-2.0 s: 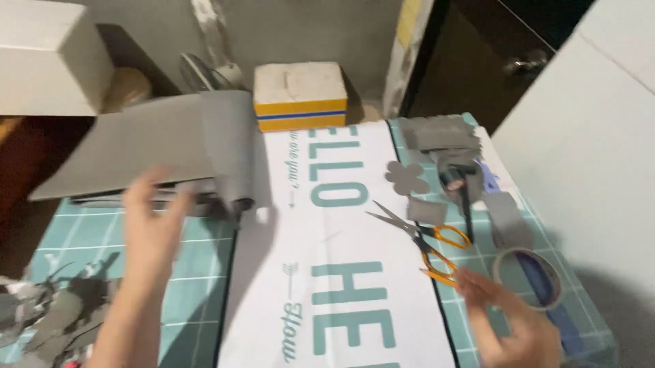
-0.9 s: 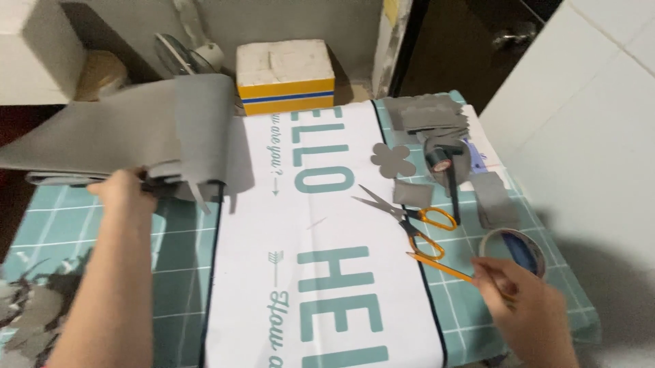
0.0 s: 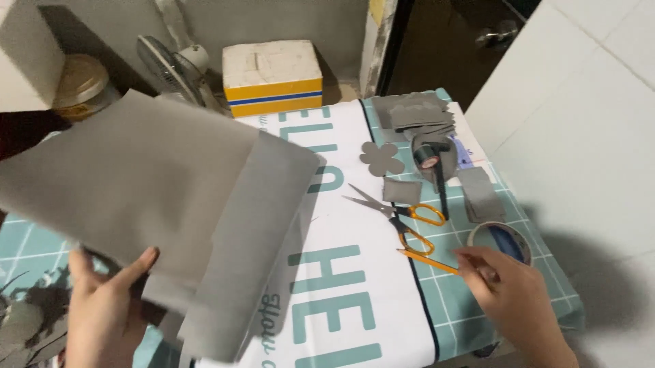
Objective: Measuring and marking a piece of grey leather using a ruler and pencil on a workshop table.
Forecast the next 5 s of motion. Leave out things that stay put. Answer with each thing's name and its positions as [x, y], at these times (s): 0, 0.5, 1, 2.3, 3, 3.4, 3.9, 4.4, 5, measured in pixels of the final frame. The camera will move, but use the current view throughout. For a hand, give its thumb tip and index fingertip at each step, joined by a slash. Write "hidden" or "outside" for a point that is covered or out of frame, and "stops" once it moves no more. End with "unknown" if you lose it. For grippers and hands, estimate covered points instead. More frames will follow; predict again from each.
stack of large grey leather sheets: [169, 210] [195, 231] [200, 233] [204, 232] [229, 242] [226, 239] [244, 245] [255, 262] [248, 243]
grey rectangular template: [478, 194] [477, 190] [494, 194] [265, 314] [299, 281] [323, 236] [320, 197] [326, 201] [363, 276]
left hand: [153, 248]/[108, 247] [181, 281]/[139, 272] [180, 286]/[131, 264] [246, 342]/[240, 335] [148, 178]/[122, 183] [146, 209]/[117, 209] [153, 271]/[112, 259] [167, 294]/[135, 273] [172, 252]/[121, 202]
right hand: [464, 265]/[461, 256] [474, 198]/[500, 199] [510, 199]/[515, 204] [313, 307]/[316, 278] [314, 281]/[299, 282] [331, 233]/[327, 242] [326, 195]/[359, 201] [332, 201]/[340, 210] [369, 272]/[350, 268]

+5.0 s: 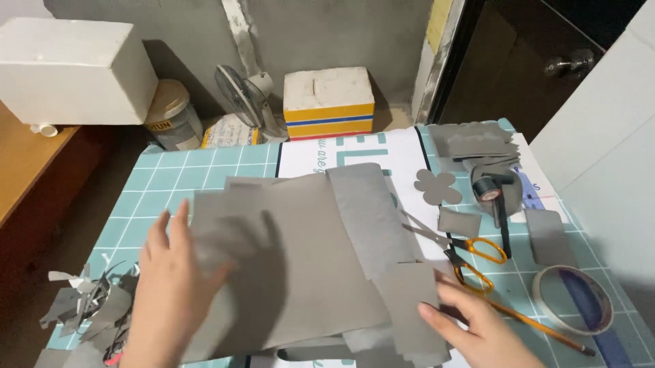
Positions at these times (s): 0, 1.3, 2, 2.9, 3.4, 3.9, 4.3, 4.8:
stack of large grey leather sheets: [302, 261] [286, 265] [210, 194] [264, 212] [297, 223] [302, 227] stops
grey rectangular template: [414, 309] [409, 259] [446, 202] [388, 235] [398, 250] [403, 255] [416, 250] [416, 251]
left hand: [236, 262]/[200, 212] [351, 308]/[322, 242] [107, 243]/[91, 251] [275, 348]/[269, 336] outside/[292, 350] [295, 282]/[314, 269] outside/[371, 353] outside/[227, 343]
right hand: [420, 304]/[400, 298] [419, 268]/[390, 240] [443, 216]/[436, 196] [401, 240]/[389, 231] [407, 250]/[422, 273] [409, 258]/[428, 281] [425, 254]/[421, 266] [424, 254]/[414, 246]

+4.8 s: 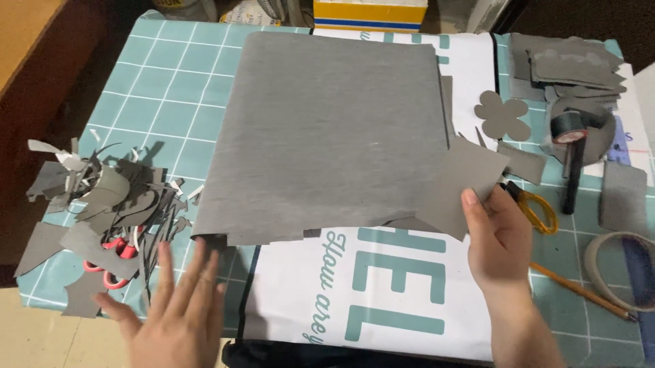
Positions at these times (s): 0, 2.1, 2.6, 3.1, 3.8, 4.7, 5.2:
grey rectangular template: [461, 188] [387, 230] [385, 229] [377, 226] [373, 215] [360, 214] [361, 212]
orange pencil: [575, 289] [575, 289] [575, 289] [575, 289] [598, 247] [519, 262] [519, 262]
roll of white tape: [624, 272] [624, 272] [624, 272] [624, 272] [624, 272] [624, 272] [588, 253]
left hand: [238, 291]/[228, 250] [383, 227]/[377, 232] [381, 228]/[376, 230] [371, 223]/[361, 218] [360, 213]/[348, 204] [350, 210]/[333, 199] [353, 210]/[338, 198]

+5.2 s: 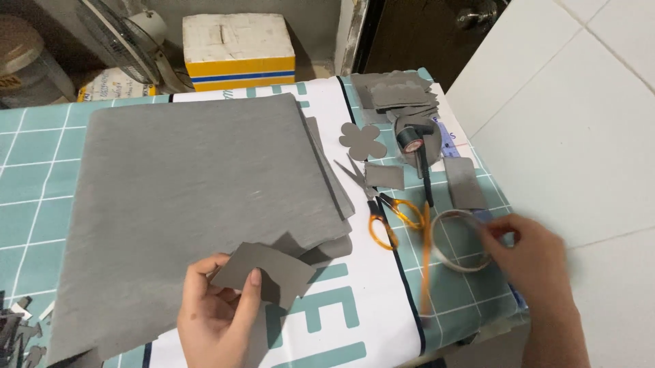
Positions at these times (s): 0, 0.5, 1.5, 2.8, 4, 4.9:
grey rectangular template: [264, 274] [259, 267] [264, 272] [263, 249] [318, 230] [303, 214]
translucent blue ruler: [483, 217] [484, 217] [529, 196] [308, 218] [326, 197] [345, 205]
grey rounded rectangular leather piece: [465, 183] [462, 178] [450, 180] stops
left hand: [255, 275]/[237, 267] [248, 270]/[231, 261] [251, 276]/[236, 268] [232, 279]/[217, 264] [287, 229]/[297, 216] outside/[60, 271]
right hand: [486, 229]/[488, 231] [457, 190]/[485, 198] [525, 200]/[537, 204] [271, 229]/[280, 198] [304, 214]/[306, 195] [318, 217]/[341, 209]

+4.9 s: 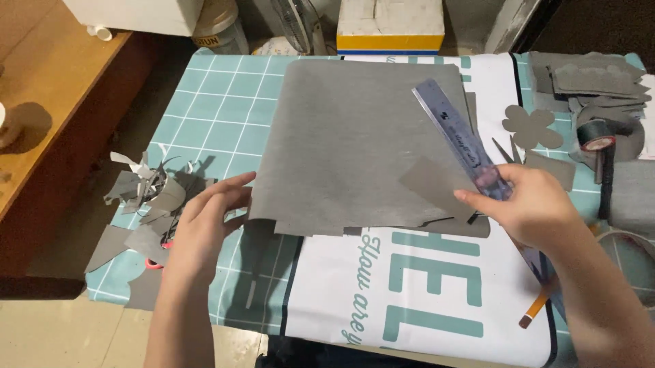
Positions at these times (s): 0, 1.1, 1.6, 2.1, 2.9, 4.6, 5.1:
stack of large grey leather sheets: [363, 148] [375, 154] [366, 167] [367, 176] [398, 170] [354, 185] [348, 161]
grey rectangular template: [440, 188] [446, 186] [490, 168] [497, 191] [461, 199] [403, 255] [404, 224]
translucent blue ruler: [494, 189] [490, 191] [551, 179] [558, 207] [504, 198] [452, 240] [449, 210]
left hand: [229, 188]/[257, 177] [322, 248]/[354, 218] [330, 283]/[355, 265] [212, 204]/[265, 188] [406, 199]/[368, 164] [303, 339]/[326, 319] [321, 264]/[342, 276]
right hand: [458, 194]/[482, 195] [460, 193]/[480, 189] [506, 179]/[520, 178] [521, 181]/[538, 197] [475, 195]/[491, 186] [431, 241]/[424, 238] [418, 205]/[437, 219]

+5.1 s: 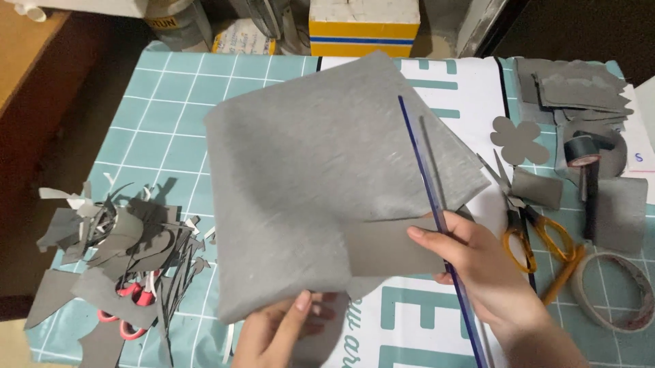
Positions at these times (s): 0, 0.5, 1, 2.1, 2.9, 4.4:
stack of large grey leather sheets: [333, 179] [321, 174] [323, 177] [321, 177] stops
grey rectangular template: [395, 247] [408, 236] [349, 242] [385, 206] [386, 211] [382, 213]
translucent blue ruler: [442, 233] [456, 208] [387, 209] [427, 174] [429, 171] [432, 186]
left hand: [307, 295]/[329, 303] [325, 293]/[306, 337] [313, 281]/[321, 289] [397, 209]/[405, 200] [395, 204]/[394, 197] [402, 217]/[386, 202]
right hand: [410, 227]/[430, 242] [424, 220]/[427, 217] [361, 226]/[387, 228] [414, 182]/[431, 180] [416, 189]/[429, 179] [424, 187]/[429, 163]

